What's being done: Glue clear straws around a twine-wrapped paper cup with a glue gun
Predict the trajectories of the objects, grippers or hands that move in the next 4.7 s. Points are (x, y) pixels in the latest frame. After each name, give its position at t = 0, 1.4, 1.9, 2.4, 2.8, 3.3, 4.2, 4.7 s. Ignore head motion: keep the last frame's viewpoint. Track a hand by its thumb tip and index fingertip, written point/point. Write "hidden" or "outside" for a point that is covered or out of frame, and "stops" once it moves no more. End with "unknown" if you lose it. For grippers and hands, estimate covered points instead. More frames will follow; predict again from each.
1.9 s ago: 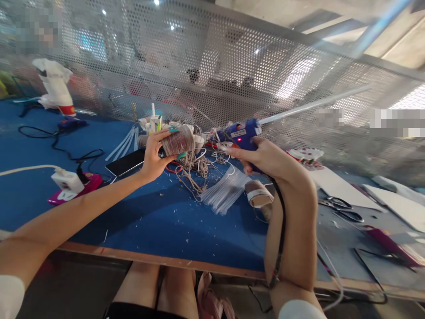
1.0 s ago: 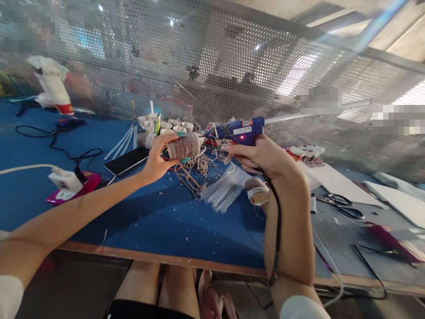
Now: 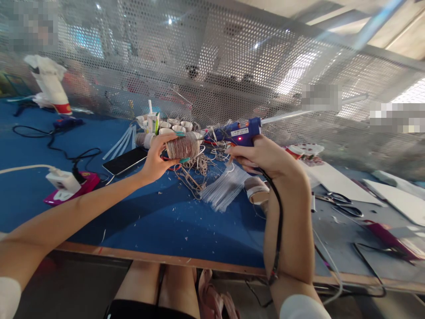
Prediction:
twine-wrapped paper cup: (182, 147) (181, 143) (181, 143) (179, 140) (179, 141) (179, 141) (183, 146) (178, 137)
blue hot glue gun: (241, 133) (240, 136) (240, 136) (238, 138) (237, 140) (237, 139) (252, 124) (242, 144)
left hand: (183, 161)/(177, 138) (181, 159)/(173, 133) (181, 157)/(172, 133) (180, 154)/(171, 133) (179, 152)/(172, 134) (177, 150)/(171, 134) (181, 156)/(175, 136) (177, 150)/(169, 129)
right hand: (222, 153)/(237, 152) (228, 159)/(238, 157) (230, 159)/(237, 159) (229, 160)/(234, 162) (231, 162)/(238, 166) (230, 162)/(238, 165) (231, 145)/(241, 144) unknown

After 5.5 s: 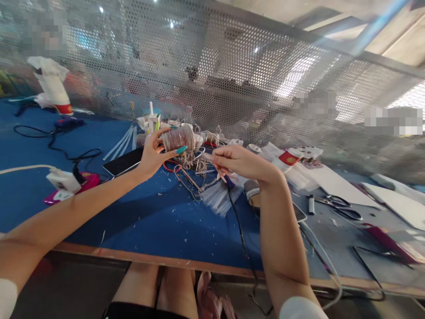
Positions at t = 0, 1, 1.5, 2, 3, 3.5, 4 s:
twine-wrapped paper cup: (178, 139) (196, 170) (198, 175) (197, 178) stops
loose strand of twine: (201, 156) (210, 156) (211, 159) stops
left hand: (180, 152)/(170, 130) (191, 183)/(194, 159) (190, 191)/(196, 162) (188, 192)/(195, 164) (187, 194)/(193, 170) stops
right hand: (202, 157)/(221, 169) (209, 154)/(226, 168) (211, 158)/(228, 170) (211, 161)/(226, 169) (210, 156)/(225, 165) (211, 155)/(223, 164) (208, 157)/(218, 166)

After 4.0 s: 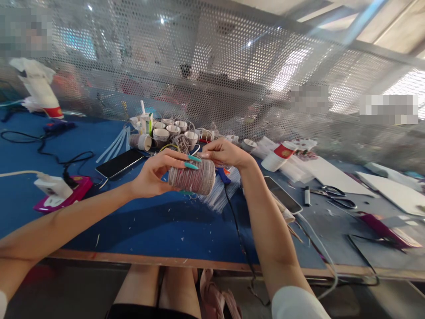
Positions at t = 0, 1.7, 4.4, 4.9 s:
twine-wrapped paper cup: (192, 176) (181, 156) (168, 135) (171, 137)
blue hot glue gun: (222, 174) (222, 174) hidden (227, 125)
loose strand of twine: (203, 157) (209, 146) (186, 160) (186, 160)
left hand: (183, 192)/(185, 168) (176, 172)/(178, 145) (167, 144)/(165, 126) (168, 145)/(167, 127)
right hand: (199, 154)/(211, 162) (212, 117)/(215, 133) unknown

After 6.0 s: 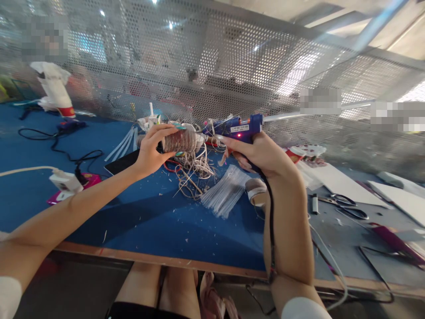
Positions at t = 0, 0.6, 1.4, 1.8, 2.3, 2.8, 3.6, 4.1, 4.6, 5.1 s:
right hand: (214, 139)/(228, 149) (215, 143)/(234, 155) (214, 148)/(239, 158) (214, 148)/(238, 158) (216, 147)/(237, 155) (215, 149)/(236, 158) (216, 146)/(232, 152) (216, 146)/(232, 152) (216, 144)/(235, 149) (216, 144)/(238, 150)

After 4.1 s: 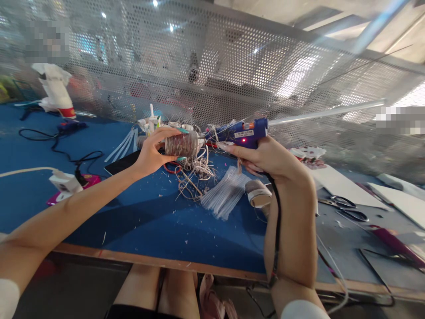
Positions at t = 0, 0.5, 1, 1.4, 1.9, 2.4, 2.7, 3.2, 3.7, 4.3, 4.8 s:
twine-wrapped paper cup: (181, 144) (182, 146) (183, 147) (185, 148) (167, 133) (172, 131) (173, 129) (180, 141) (187, 154) (193, 162) (195, 166)
blue hot glue gun: (246, 134) (247, 133) (247, 133) (247, 133) (260, 128) (227, 176) stops
loose strand of twine: (195, 166) (195, 166) (195, 166) (195, 166) (195, 166) (195, 166) (195, 166) (208, 147) (214, 153) stops
left hand: (182, 156)/(181, 135) (182, 156)/(182, 136) (183, 157)/(182, 137) (183, 158)/(185, 140) (171, 145)/(164, 124) (176, 145)/(166, 120) (177, 143)/(165, 118) (180, 153)/(177, 131) (185, 167)/(187, 144) (190, 175)/(194, 152) (192, 179)/(196, 155)
right hand: (216, 148)/(232, 153) (216, 146)/(235, 151) (216, 146)/(238, 152) (216, 145)/(238, 151) (242, 133)/(248, 139) (221, 161)/(231, 155) (192, 154)/(191, 148) (208, 141)/(218, 159) (207, 139)/(215, 156) (207, 138)/(214, 155) (208, 139)/(219, 155)

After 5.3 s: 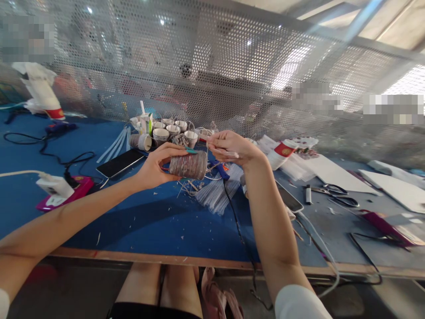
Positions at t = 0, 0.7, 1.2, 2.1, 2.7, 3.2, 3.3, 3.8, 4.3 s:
left hand: (185, 177)/(188, 155) (186, 182)/(188, 158) (184, 183)/(185, 160) (183, 183)/(187, 169) (184, 181)/(187, 164) (179, 188)/(183, 155) (178, 181)/(182, 158) (183, 184)/(185, 151) (184, 185)/(187, 158)
right hand: (199, 138)/(215, 150) (198, 143)/(211, 152) (197, 143)/(211, 153) (199, 143)/(208, 155) (205, 133)/(208, 147) (203, 130)/(207, 131) (202, 132)/(205, 132) (206, 135)/(206, 128) (202, 136)/(205, 127)

